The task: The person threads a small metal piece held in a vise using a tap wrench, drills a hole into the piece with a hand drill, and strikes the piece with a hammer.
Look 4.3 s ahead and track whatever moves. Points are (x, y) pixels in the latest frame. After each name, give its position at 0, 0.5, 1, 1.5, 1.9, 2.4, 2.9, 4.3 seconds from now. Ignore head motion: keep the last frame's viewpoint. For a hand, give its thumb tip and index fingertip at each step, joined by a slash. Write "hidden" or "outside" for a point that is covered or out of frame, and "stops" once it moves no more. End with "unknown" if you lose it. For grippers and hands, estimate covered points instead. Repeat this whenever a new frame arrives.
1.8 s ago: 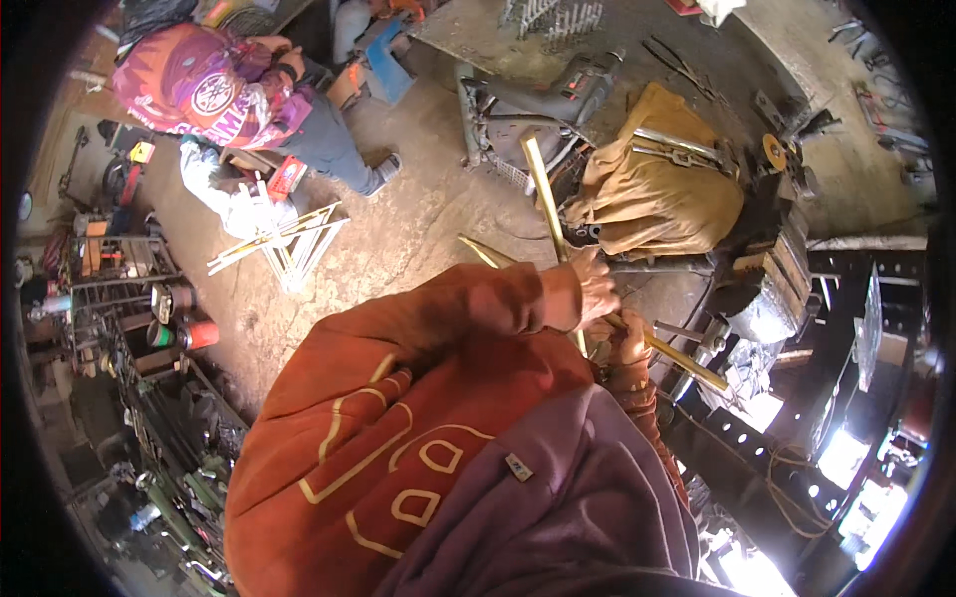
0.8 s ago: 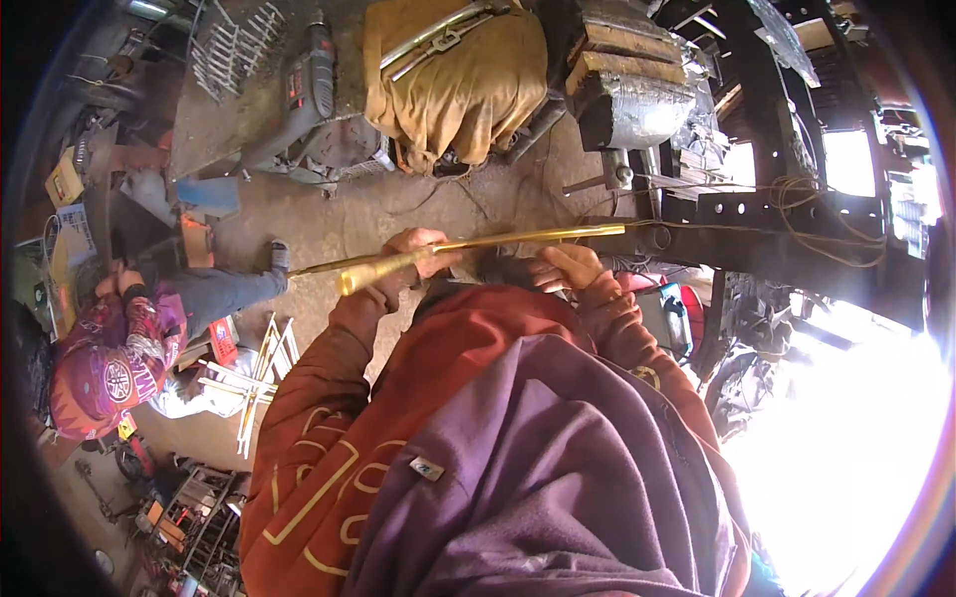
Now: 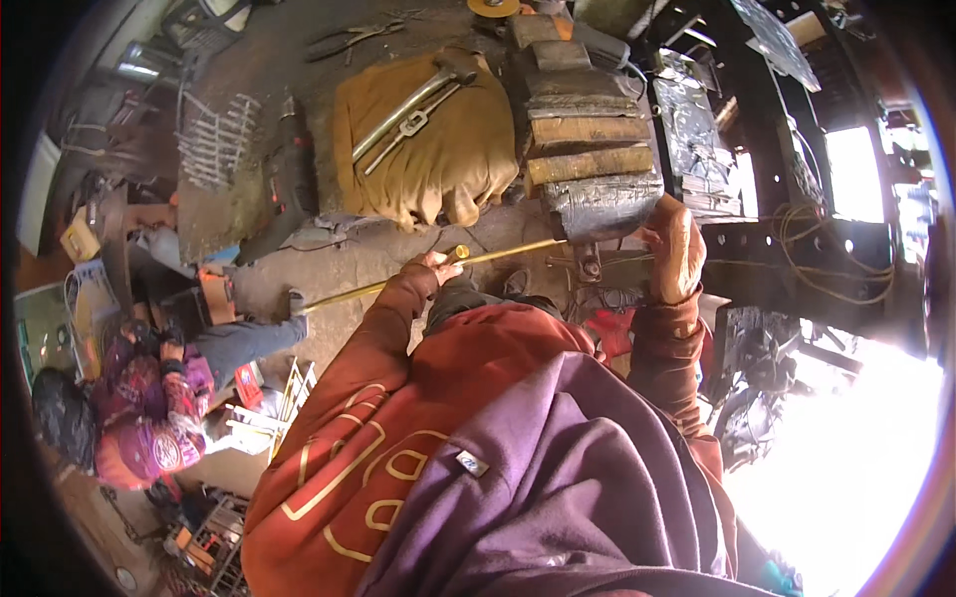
brass rod frame: (448, 264) (481, 236) (489, 228) (494, 238) (489, 225) (496, 221) (504, 210) (517, 209)
steel vise handle: (574, 263) (574, 263) (574, 263) (574, 263) (574, 263) (574, 263) (574, 263) (611, 275)
left hand: (462, 271)/(450, 264) (491, 237)/(480, 239) (510, 227)/(494, 230) (520, 238)/(511, 237) (531, 218)/(517, 227) (536, 224)/(524, 224) (531, 218)/(519, 216) (532, 215)/(525, 210)
right hand: (684, 212)/(648, 190) (684, 143)/(653, 146) (640, 138)/(633, 156) (643, 145)/(634, 157) (641, 145)/(631, 156) (632, 145)/(622, 154) (628, 136)/(619, 148) (679, 243)/(687, 223)

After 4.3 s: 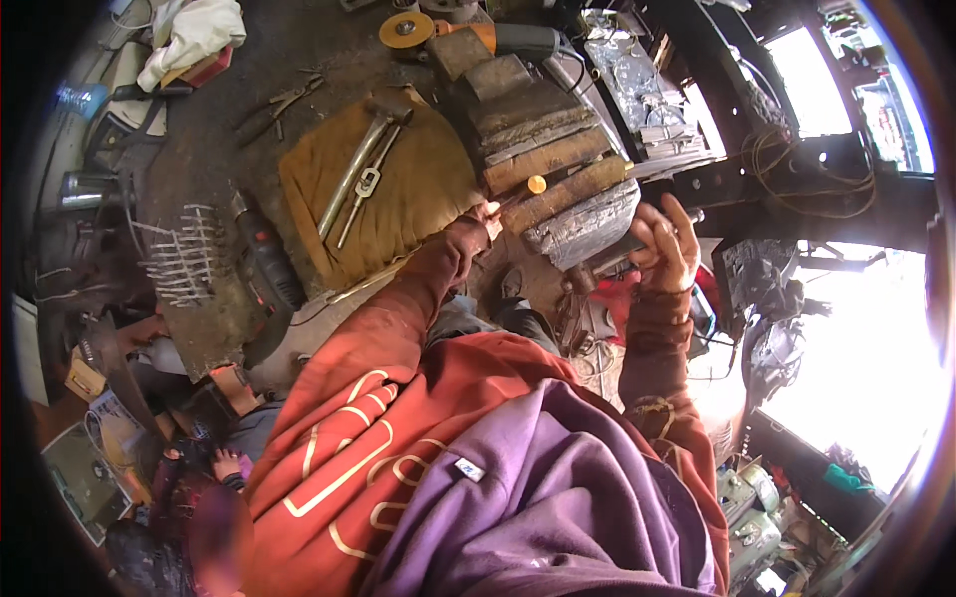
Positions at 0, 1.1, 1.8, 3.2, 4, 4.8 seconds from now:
brass rod frame: (490, 216) (467, 235) stops
white rag: (194, 36) (194, 36) (194, 36) (195, 6) stops
steel vise handle: (605, 269) (633, 252) stops
left hand: (508, 221)/(499, 217) (385, 341)/(382, 335) (369, 419)/(373, 422) (361, 456)/(369, 458) (388, 439)/(393, 440) (245, 449)/(238, 428)
right hand: (660, 219)/(662, 192) outside (202, 135)/(199, 101) (216, 18)/(220, 7) (219, 3)/outside outside

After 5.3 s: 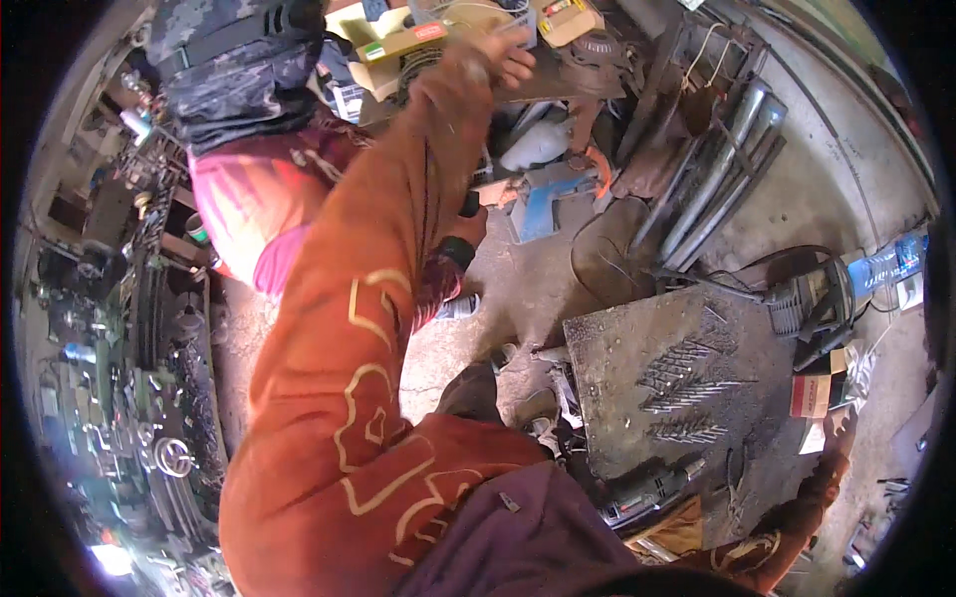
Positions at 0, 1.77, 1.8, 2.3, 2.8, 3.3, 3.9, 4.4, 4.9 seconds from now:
black electric drill: (645, 490) (645, 490) (645, 490) (645, 490) (645, 490) (645, 490) (650, 487) (635, 487) outside
left hand: (532, 40)/(518, 28) (578, 573)/(584, 571) (579, 575)/(587, 574) (584, 563)/(593, 560) (562, 576)/(574, 570) (598, 567)/(606, 561) (649, 487)/(675, 458) (649, 501)/(657, 439) outside
right hand: (830, 417)/(852, 403) outside outside outside outside outside outside outside outside

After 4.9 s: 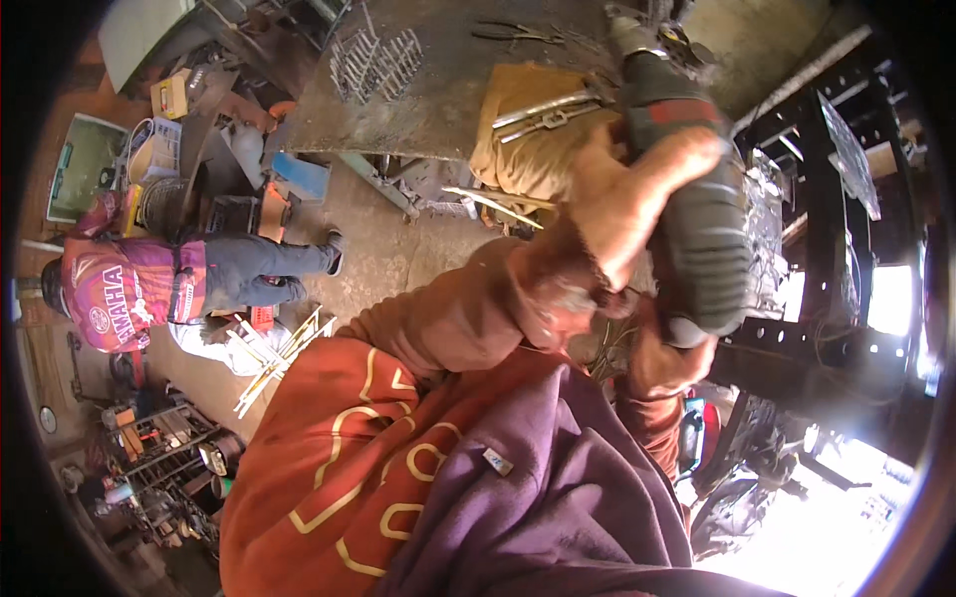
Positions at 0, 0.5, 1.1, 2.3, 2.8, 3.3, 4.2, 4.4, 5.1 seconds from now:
black electric drill: (684, 187) (894, 351) (871, 238) (827, 213) (825, 217) (817, 221) (839, 159) (746, 107) (610, 146)
right hand: (642, 301)/(701, 283) (833, 446)/(873, 441) (858, 462)/(878, 485) (811, 546)/(823, 566) (791, 586)/outside outside (813, 450)/(830, 454) (761, 247)/(752, 245) (580, 177)/(605, 188)

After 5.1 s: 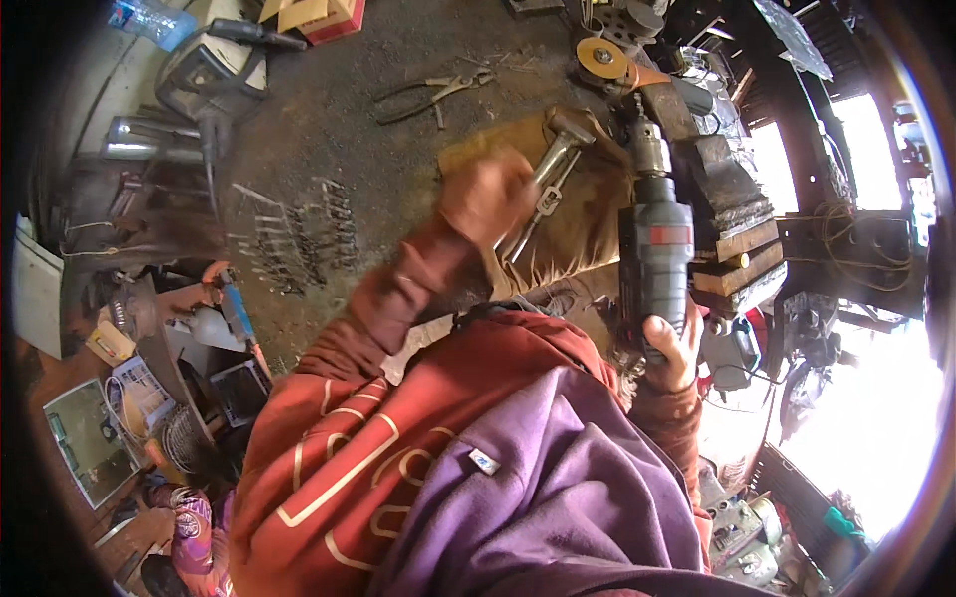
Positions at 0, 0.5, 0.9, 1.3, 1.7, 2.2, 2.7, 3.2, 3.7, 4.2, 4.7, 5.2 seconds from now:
black electric drill: (657, 254) (598, 190) (562, 181) (564, 174) (564, 181) (557, 177) (565, 182) (576, 188) stops
steel-handled hammer: (553, 157) (553, 157) (553, 157) (553, 157) (553, 157) (510, 196) (486, 162) (776, 173) (782, 359) (764, 387) (786, 355) (772, 326)
small steel punch: hidden hidden hidden (468, 119) hidden hidden hidden hidden (679, 209) (748, 228) hidden hidden
left hand: (531, 190)/(522, 173) (517, 204)/(499, 181) (450, 119)/(432, 116) (466, 125)/(469, 114) (498, 156)/(499, 167) (521, 207)/(510, 194) (431, 199)/(431, 191) (534, 153)/(539, 158) (676, 217)/(685, 216) (756, 224)/(747, 234) (732, 338)/(713, 341) outside
right hand: (653, 324)/(650, 277) (587, 242)/(633, 209) (562, 221)/(609, 189) (582, 228)/(622, 188) (565, 170)/(597, 141) (543, 186)/(584, 126) (519, 166)/(561, 130) (598, 92)/(621, 80) (705, 350)/(730, 334) (706, 382)/(722, 372) (736, 348)/(738, 339) (707, 314)/(709, 308)

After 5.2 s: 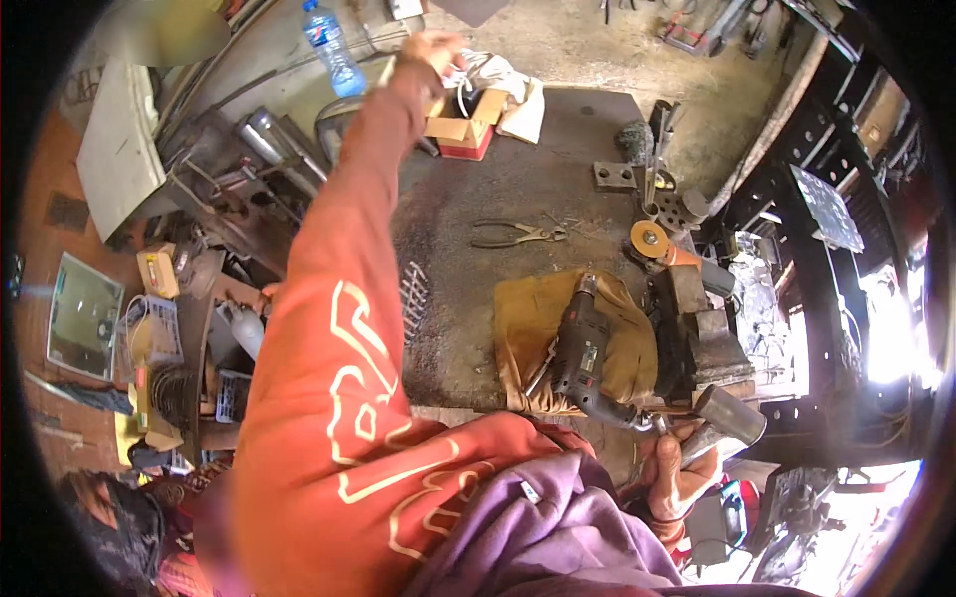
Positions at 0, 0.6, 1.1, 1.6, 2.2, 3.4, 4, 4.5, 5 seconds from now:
steel-handled hammer: (710, 433) (746, 471) (732, 520) (719, 503) (724, 514) (753, 527) (755, 526) hidden (793, 506)
small steel punch: hidden (673, 393) (713, 387) (724, 389) hidden (725, 392) (730, 392) (707, 377) (723, 398)
left hand: (465, 44)/(458, 44) (694, 358)/(684, 380) (725, 381)/(720, 384) (724, 402)/(726, 401) (720, 397)/(746, 383) (716, 392)/(732, 383) (721, 395)/(737, 387) (709, 385)/(713, 383) (715, 397)/(728, 393)
right hand: (668, 436)/(675, 436) (703, 462)/(715, 457) (709, 514)/(717, 513) (694, 508)/(714, 500) (693, 516)/(710, 513) (739, 528)/(754, 524) (736, 528)/(755, 527) unknown

